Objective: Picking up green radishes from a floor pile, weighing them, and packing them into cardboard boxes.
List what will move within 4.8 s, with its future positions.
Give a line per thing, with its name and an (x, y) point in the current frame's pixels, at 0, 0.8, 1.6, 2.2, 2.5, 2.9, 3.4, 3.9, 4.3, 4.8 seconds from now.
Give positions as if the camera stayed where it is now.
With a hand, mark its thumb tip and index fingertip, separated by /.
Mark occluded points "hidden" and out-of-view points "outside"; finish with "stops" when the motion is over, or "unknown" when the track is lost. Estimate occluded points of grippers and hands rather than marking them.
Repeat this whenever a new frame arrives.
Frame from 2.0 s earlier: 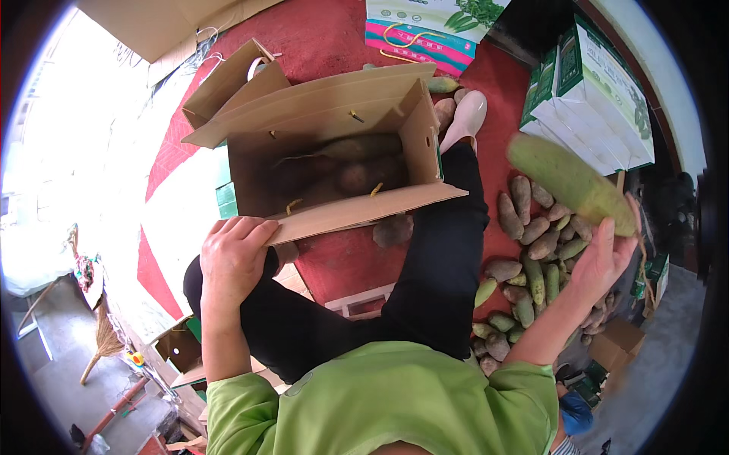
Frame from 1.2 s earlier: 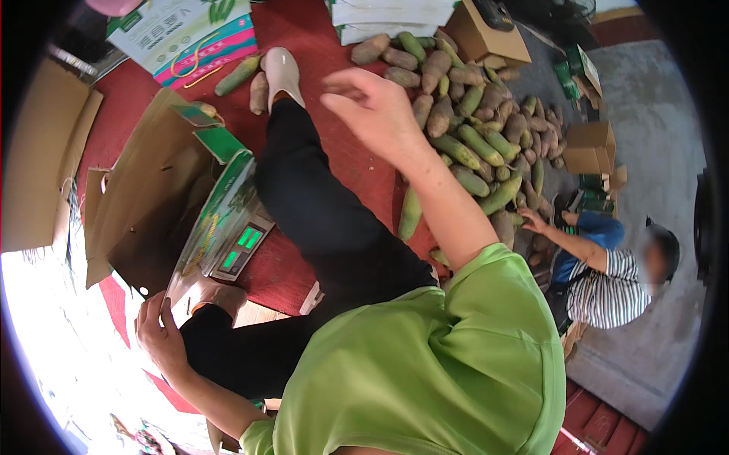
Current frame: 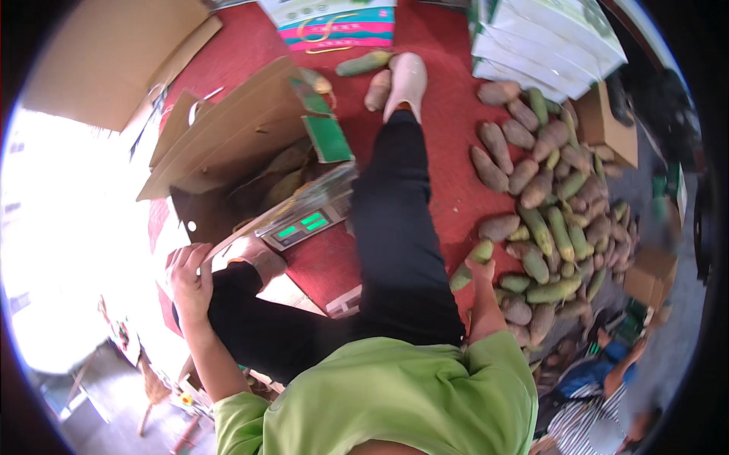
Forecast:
plump green radish: (470, 265) (484, 77) (283, 160) stops
left hand: (206, 255)/(207, 248) (213, 263)/(213, 254) (205, 248)/(205, 243) (198, 240)/(196, 233) (195, 239)/(192, 233) (192, 239)/(186, 235) (186, 239)/(181, 236) (184, 243)/(180, 240) stops
right hand: (467, 263)/(485, 257) (455, 107)/(495, 45) (410, 134)/(421, 113) (440, 305)/(443, 301) (438, 305)/(439, 305) (454, 326)/(457, 322) (443, 326)/(445, 320) (433, 325)/(434, 322) (437, 332)/(440, 323) (458, 248)/(474, 237)

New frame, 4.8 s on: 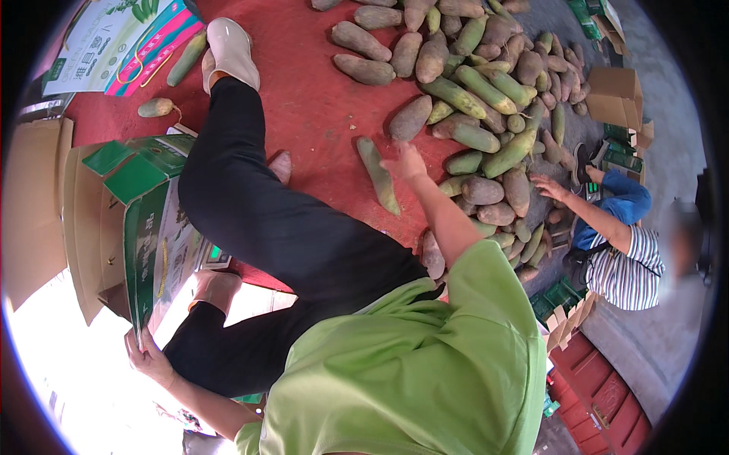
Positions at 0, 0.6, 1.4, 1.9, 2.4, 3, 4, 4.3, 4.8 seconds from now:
green and white cardboard radish box: (137, 227) (135, 235) (137, 235) (137, 246) (139, 239) stops
slender green radish: (378, 174) (378, 158) (77, 169) hidden hidden hidden hidden hidden hidden
brownish muddy radish: (363, 69) (363, 69) (363, 69) (363, 69) (363, 69) (363, 69) (363, 69) (355, 70) (337, 104)
left hand: (141, 331)/(138, 328) (161, 332)/(147, 332) (159, 331)/(145, 329) (150, 331)/(140, 329) (139, 331)/(131, 328) (130, 334)/(127, 324) (131, 347)/(126, 335) (131, 346)/(126, 334) (128, 354)/(122, 337)
right hand: (381, 163)/(393, 143) (383, 190)/(393, 171) (116, 152)/(62, 135) (86, 262)/(64, 249) (404, 161)/(413, 161) (385, 200)/(388, 198) (378, 97)/(382, 72) (374, 97)/(382, 66) (359, 107)/(371, 83)

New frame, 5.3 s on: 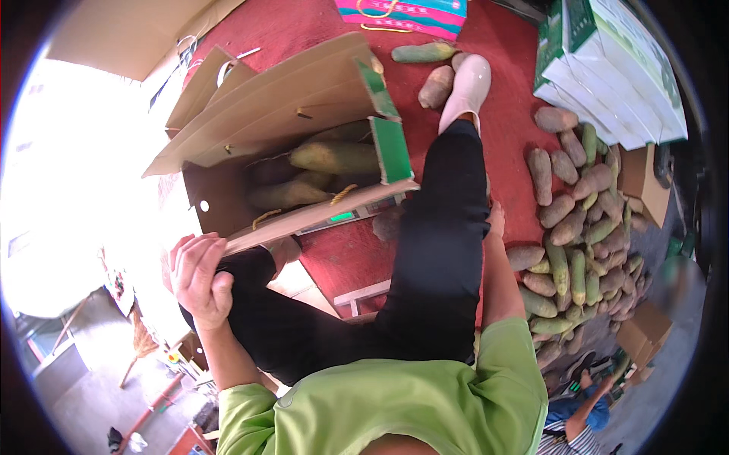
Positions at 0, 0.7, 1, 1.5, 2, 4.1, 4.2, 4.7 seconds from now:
green and white cardboard radish box: (290, 154) (283, 164) (275, 158) (270, 163) (280, 160) (268, 166) (267, 163) (149, 245)
brownish muddy radish: (508, 190) (532, 157) (399, 87) hidden hidden hidden hidden hidden
left hand: (228, 266)/(215, 239) (250, 288)/(229, 249) (249, 277)/(230, 247) (238, 261)/(224, 242) (232, 247)/(222, 227) (257, 234)/(259, 228) (256, 231)/(258, 227) (160, 276)/(158, 276)
right hand: (472, 209)/(490, 199) (528, 173)/(540, 157) (444, 167)/(447, 59) (405, 85)/(419, 47) (478, 259)/(477, 260) (375, 40)/(359, 19) (371, 40)/(366, 27) (126, 111)/(131, 94)

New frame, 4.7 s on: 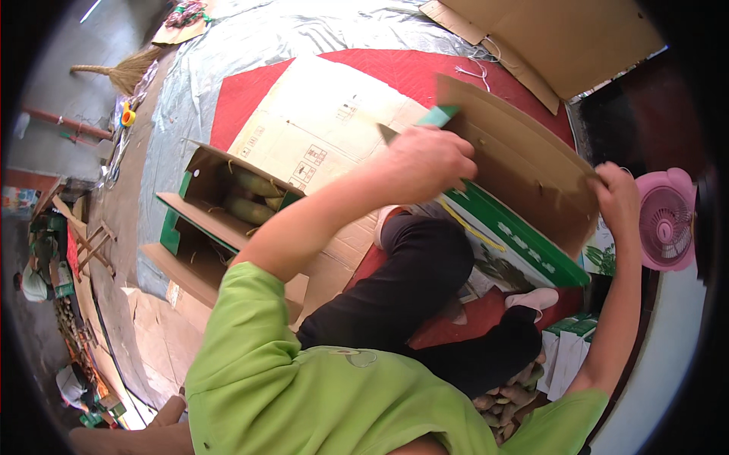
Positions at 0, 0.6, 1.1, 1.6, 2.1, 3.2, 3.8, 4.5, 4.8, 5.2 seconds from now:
green and white cardboard radish box: (513, 193) (287, 140) (304, 162) (290, 134) stops
green and white cardboard radish box: (605, 363) (605, 363) (605, 363) (605, 363) (605, 363) (595, 368) (589, 347) (589, 264) (563, 252) (532, 231)
left hand: (453, 182)/(451, 178) (225, 149)/(225, 147) (296, 160)/(307, 151) (477, 229)/(486, 226) (536, 283)/(544, 281) (603, 339)/(597, 327) (565, 317)/(584, 298) (529, 206)/(532, 198) (505, 188)/(506, 172) (450, 196)/(458, 185)
right hand: (592, 180)/(595, 177) (345, 118)/(349, 113) (458, 135)/(462, 133) (545, 344)/(544, 341) (534, 377)/(535, 376) (572, 412)/(565, 418) (544, 396)/(552, 399) (573, 342)/(570, 334) (569, 335)/(568, 329) (544, 301)/(542, 293)

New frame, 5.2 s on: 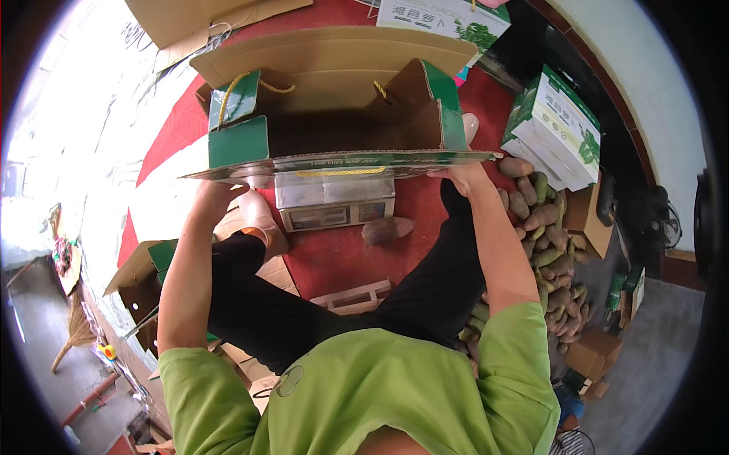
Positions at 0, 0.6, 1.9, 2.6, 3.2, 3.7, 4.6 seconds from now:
green and white cardboard radish box: (339, 114) (328, 147) (359, 153) (337, 146) (330, 147) (353, 144) (336, 159)
long green radish: hidden hidden (538, 318) (538, 318) (537, 316) (529, 314) (379, 79)
left hand: (246, 185)/(244, 170) (218, 142)/(219, 142) (256, 158)/(252, 141) (265, 193)/(283, 164) (260, 208)/(266, 173) (298, 206)/(317, 188) (309, 211)/(323, 193)
right hand: (438, 142)/(431, 137) (447, 138)/(442, 130) (445, 112)/(441, 103) (478, 235)/(478, 230) (519, 312)/(527, 324) (518, 312)/(521, 321) (417, 123)/(409, 66)

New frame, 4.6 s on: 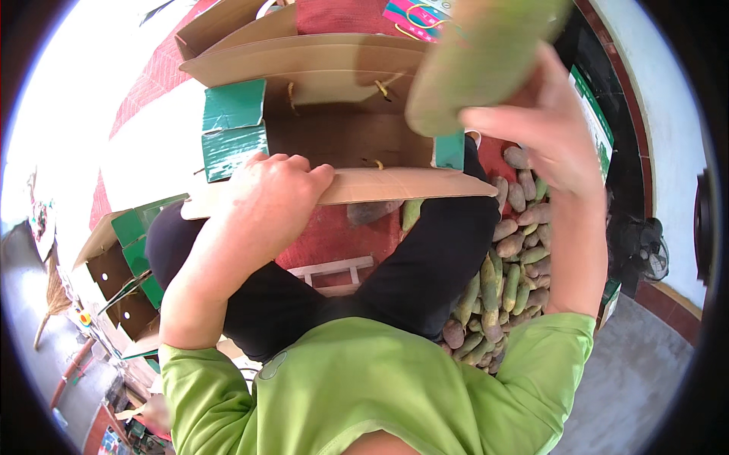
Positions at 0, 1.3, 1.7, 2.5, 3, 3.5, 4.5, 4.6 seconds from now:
green and white cardboard radish box: (336, 131) (370, 117) (357, 111) (313, 99) (337, 112) (330, 107) (328, 109) (344, 99)
tapered green radish: (468, 296) (468, 296) (468, 296) (468, 296) (468, 296) (469, 289) (442, 266) (461, 258)
left hand: (296, 197)/(316, 174) (307, 175)/(319, 149) (215, 146)/(201, 145) (169, 132)/(179, 111) (243, 178)/(247, 140) (241, 169)/(251, 131) (240, 170)/(245, 150) (244, 172)/(253, 157)
right hand: (470, 118)/(465, 37) (441, 132)/(445, 114) (444, 123)/(451, 93) (546, 172)/(554, 170) (444, 261)/(444, 255) (461, 311)/(473, 311) (443, 271)/(437, 269) (455, 272)/(451, 268)

